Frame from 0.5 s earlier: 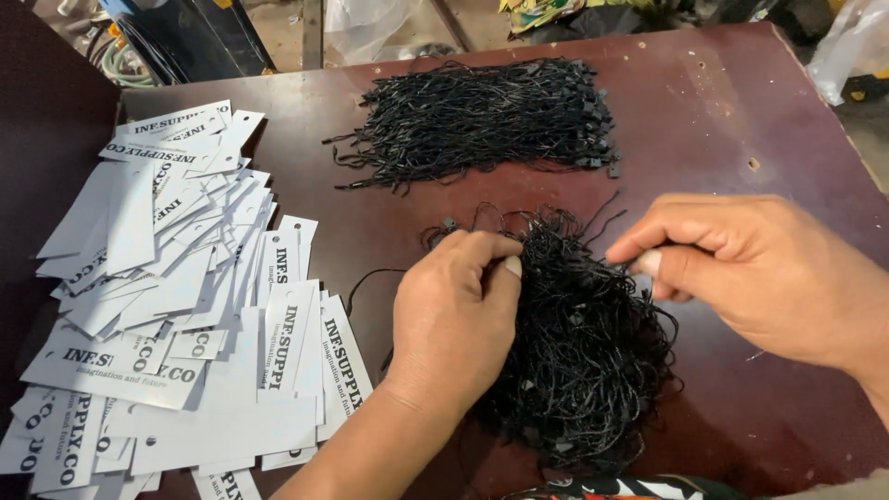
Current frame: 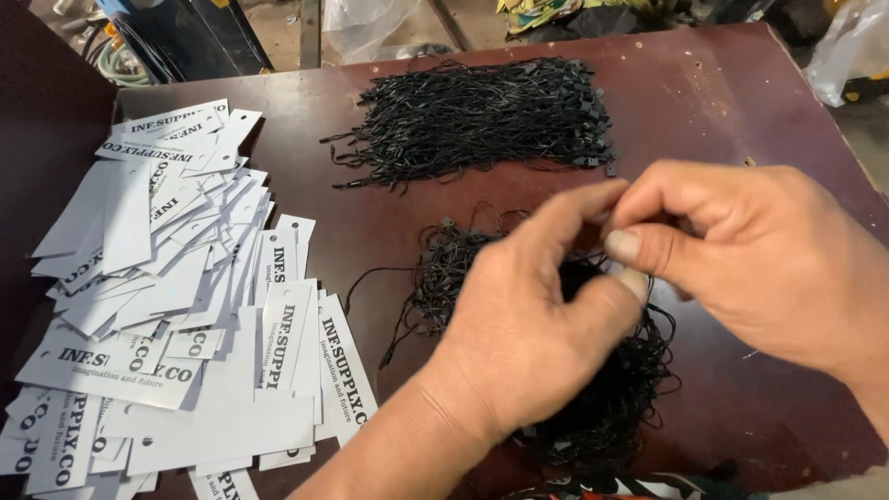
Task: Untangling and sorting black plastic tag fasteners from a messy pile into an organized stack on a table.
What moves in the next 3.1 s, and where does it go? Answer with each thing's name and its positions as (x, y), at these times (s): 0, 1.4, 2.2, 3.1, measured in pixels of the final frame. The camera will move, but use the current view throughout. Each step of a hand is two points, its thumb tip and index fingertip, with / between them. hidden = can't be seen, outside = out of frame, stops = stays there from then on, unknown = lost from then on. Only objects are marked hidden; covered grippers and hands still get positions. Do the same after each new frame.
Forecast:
black string tag fastener: (615, 258) (635, 240) (699, 239) (641, 187)
left hand: (627, 260)/(623, 187) (672, 270)/(653, 241) (689, 377)/(680, 388) (533, 278)/(531, 300)
right hand: (616, 239)/(611, 253) (680, 174)/(674, 166) (713, 104)/(713, 109) (668, 169)/(666, 174)

